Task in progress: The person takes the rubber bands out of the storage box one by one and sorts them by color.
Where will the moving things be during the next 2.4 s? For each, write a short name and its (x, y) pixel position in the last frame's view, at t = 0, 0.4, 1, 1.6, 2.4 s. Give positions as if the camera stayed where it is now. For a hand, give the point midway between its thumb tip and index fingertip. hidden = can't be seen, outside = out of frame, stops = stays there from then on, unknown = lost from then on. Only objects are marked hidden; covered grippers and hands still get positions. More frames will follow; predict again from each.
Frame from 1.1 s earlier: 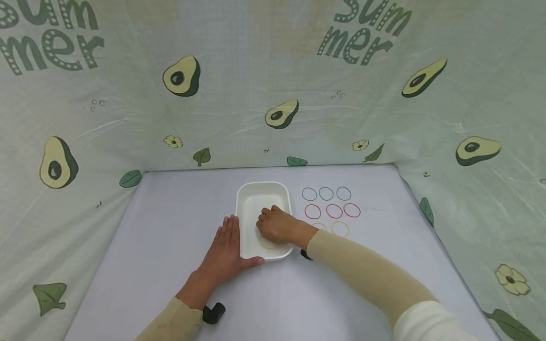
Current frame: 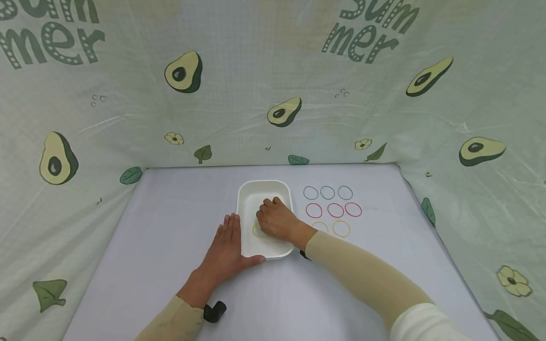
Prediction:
yellow rubber band: (261, 229) (261, 226) (263, 222) (277, 208) (342, 226)
right hand: (264, 220) (266, 218) (270, 210) (289, 199) (355, 214)

